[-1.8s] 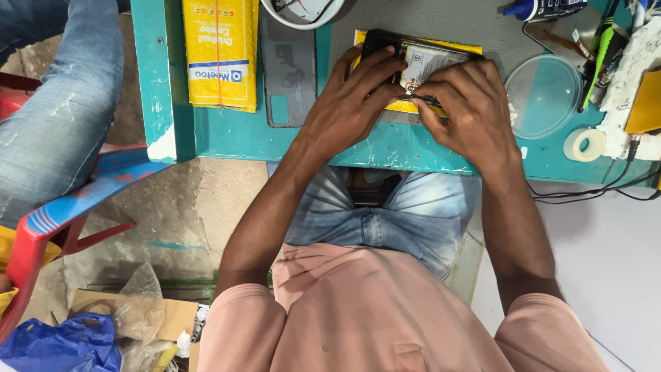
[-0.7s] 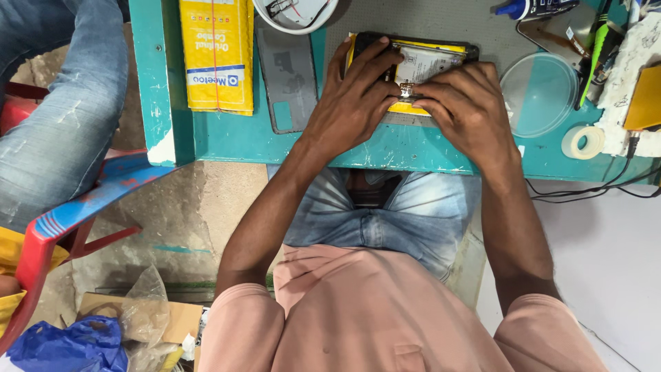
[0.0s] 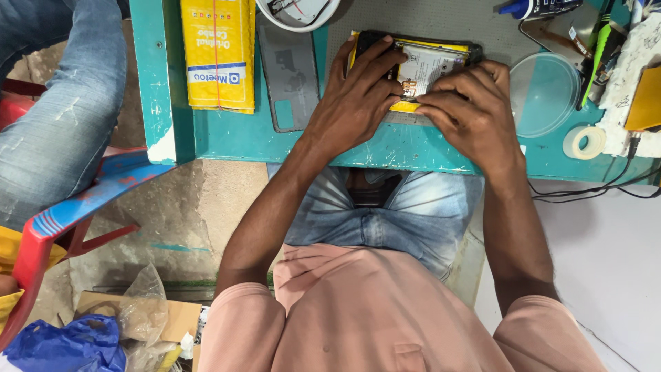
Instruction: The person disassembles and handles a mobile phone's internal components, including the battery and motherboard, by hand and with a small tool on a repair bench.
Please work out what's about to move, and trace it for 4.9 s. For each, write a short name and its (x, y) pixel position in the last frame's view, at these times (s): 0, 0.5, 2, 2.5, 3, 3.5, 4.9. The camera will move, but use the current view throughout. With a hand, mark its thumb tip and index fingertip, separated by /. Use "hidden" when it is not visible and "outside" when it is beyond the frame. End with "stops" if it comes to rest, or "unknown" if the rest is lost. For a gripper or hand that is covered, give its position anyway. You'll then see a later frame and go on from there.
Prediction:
right hand: (418, 113)/(425, 100) (410, 103)/(414, 95) (403, 108)/(410, 96) (408, 104)/(415, 96) stops

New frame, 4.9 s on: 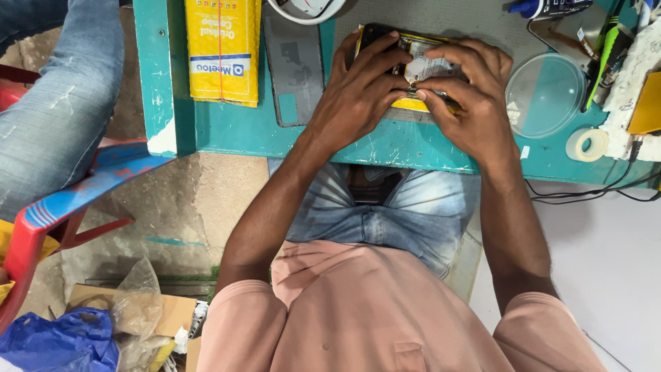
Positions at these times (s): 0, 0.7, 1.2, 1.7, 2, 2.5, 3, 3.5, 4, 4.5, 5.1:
right hand: (416, 100)/(423, 92) (421, 94)/(429, 90) (415, 106)/(422, 93) (419, 115)/(421, 92) (423, 117)/(438, 101) (412, 113)/(423, 109) (410, 103)/(418, 104) (411, 97)/(418, 99) (408, 98)/(414, 100) stops

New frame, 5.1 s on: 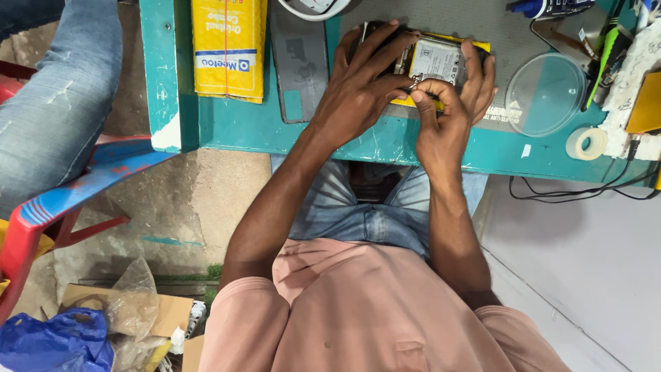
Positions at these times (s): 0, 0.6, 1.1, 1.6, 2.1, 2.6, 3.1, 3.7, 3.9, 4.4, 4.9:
right hand: (409, 93)/(414, 94) (406, 95)/(414, 94) (405, 92)/(412, 97) (410, 90)/(414, 95) (411, 91)/(414, 97) (411, 87)/(414, 96) (408, 89)/(412, 98) (411, 90)/(413, 95) (410, 89)/(412, 94) (410, 100)/(419, 91) (423, 105)/(431, 94)

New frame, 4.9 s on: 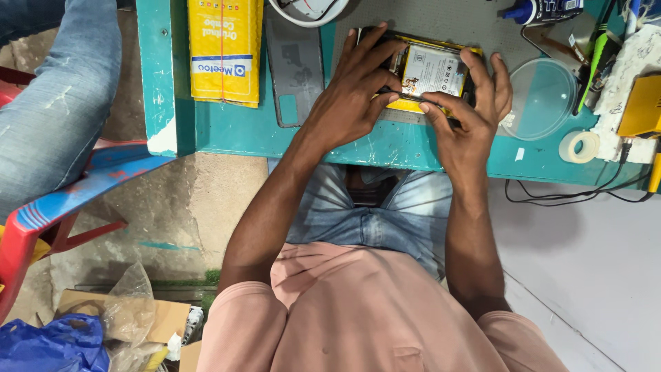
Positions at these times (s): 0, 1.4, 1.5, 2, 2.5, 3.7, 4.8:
left hand: (396, 99)/(394, 94) (396, 100)/(395, 94) (397, 99)/(395, 94) (392, 102)/(398, 96) (397, 103)/(403, 94) (387, 107)/(401, 50) (382, 112)/(407, 47)
right hand: (418, 109)/(426, 98) (419, 111)/(425, 99) (419, 111)/(425, 99) (418, 110)/(425, 98) (421, 110)/(425, 98) (421, 114)/(446, 74) (426, 116)/(442, 78)

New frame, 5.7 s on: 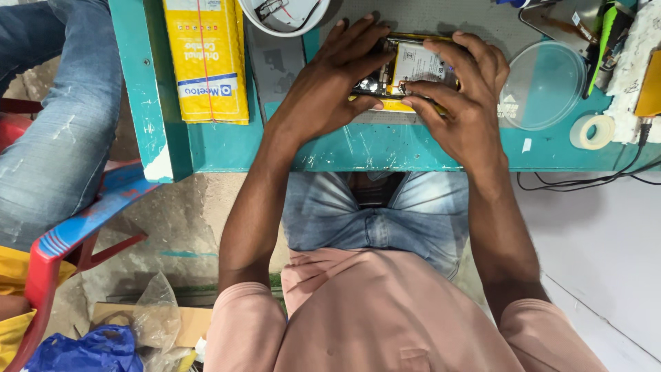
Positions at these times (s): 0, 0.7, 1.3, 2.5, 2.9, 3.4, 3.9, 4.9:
opened black phone with exposed battery: (407, 68) (409, 69) (410, 72) (389, 169) (389, 159) (400, 91) (395, 81) (396, 79)
left hand: (374, 105)/(393, 53) (380, 106)/(385, 90) (369, 110)/(368, 31) (359, 205)/(361, 145) (362, 193)/(364, 132) (368, 134)/(372, 112) (368, 121)/(375, 106) (374, 115)/(377, 105)
right hand: (407, 110)/(412, 92) (420, 110)/(432, 96) (433, 113)/(456, 32) (413, 204)/(411, 137) (410, 196)/(416, 129) (393, 135)/(399, 115) (390, 119)/(399, 107) (392, 112)/(395, 104)

